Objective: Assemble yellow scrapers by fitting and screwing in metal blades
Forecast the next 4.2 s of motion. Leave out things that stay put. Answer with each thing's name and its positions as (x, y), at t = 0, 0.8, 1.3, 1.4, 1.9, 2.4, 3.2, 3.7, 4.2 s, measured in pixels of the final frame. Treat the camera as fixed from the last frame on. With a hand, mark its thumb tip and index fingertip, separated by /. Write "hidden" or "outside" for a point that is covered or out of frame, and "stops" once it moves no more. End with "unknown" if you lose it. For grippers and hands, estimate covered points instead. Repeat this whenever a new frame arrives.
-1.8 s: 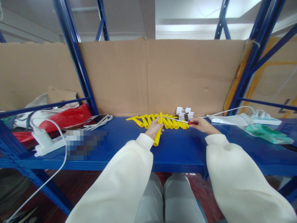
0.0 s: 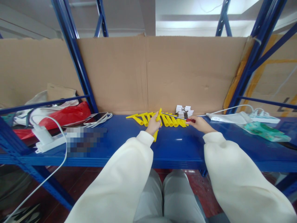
right hand: (185, 122)/(187, 122) (187, 119)/(187, 119) (186, 120)/(187, 116) (188, 121)/(189, 117) (189, 117)/(188, 116) (189, 119)/(190, 117) (188, 118)/(190, 117) (188, 120)/(189, 116) (188, 119)/(187, 118)

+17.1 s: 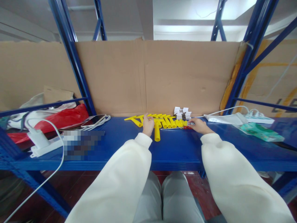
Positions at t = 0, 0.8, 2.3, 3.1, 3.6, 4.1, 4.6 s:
yellow plastic scraper: (157, 129) (157, 129) (157, 129) (157, 129) (157, 129) (157, 130) (153, 120)
black and white packaging card: hidden (183, 110) (185, 100) (189, 102) (190, 102) (188, 104) (184, 105)
left hand: (151, 118)/(149, 112) (153, 121)/(151, 114) (153, 121)/(152, 116) (152, 120)/(154, 115) (154, 124)/(154, 123) (161, 127)/(159, 128) (155, 117)/(155, 117)
right hand: (188, 124)/(187, 123) (182, 109)/(187, 107) (190, 100)/(194, 98) (184, 108)/(188, 109) (188, 109)/(191, 110) (188, 110)/(191, 111) (186, 109)/(189, 110)

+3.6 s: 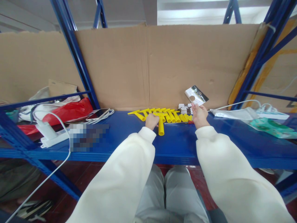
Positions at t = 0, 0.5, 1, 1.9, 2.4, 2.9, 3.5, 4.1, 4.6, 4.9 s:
yellow plastic scraper: (161, 123) (161, 124) (157, 114) (148, 112) (151, 113) (158, 115) (170, 117) (174, 120) stops
black and white packaging card: (197, 96) (194, 98) (189, 99) (168, 110) (166, 111) (166, 113) (166, 110) stops
left hand: (158, 118)/(158, 118) (165, 122)/(163, 123) (159, 111)/(159, 111) (151, 105)/(149, 109) (153, 107)/(153, 109) (158, 108)/(157, 110) (162, 112)/(162, 112) (159, 106)/(164, 108) (162, 110)/(163, 112) (161, 109)/(162, 111)
right hand: (194, 103)/(197, 104) (194, 104)/(196, 105) (191, 103)/(195, 104) (172, 110)/(176, 112) (170, 110)/(174, 113) (170, 111)/(173, 113) (170, 109)/(174, 112) (172, 108)/(175, 111) (172, 109)/(175, 110) (169, 112)/(172, 107)

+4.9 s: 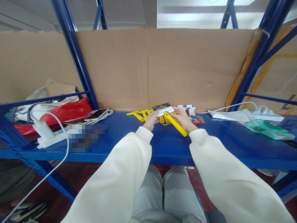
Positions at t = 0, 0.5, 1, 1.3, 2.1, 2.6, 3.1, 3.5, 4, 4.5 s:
yellow plastic scraper: (172, 121) (171, 121) (171, 122) (172, 121) hidden hidden hidden (238, 122) stops
black and white packaging card: (163, 110) (161, 114) (160, 113) (160, 113) (207, 112) (230, 111) (229, 113) stops
left hand: (159, 110)/(160, 111) (158, 114)/(157, 110) (156, 114)/(153, 107) (156, 113)/(152, 106) (158, 117)/(160, 111) (158, 119)/(160, 116) (155, 118)/(158, 118) (144, 117)/(144, 116) (140, 119)/(134, 115) (143, 113)/(140, 111)
right hand: (168, 113)/(170, 108) (165, 121)/(165, 109) (166, 121)/(161, 120) (165, 120)/(160, 117) unknown

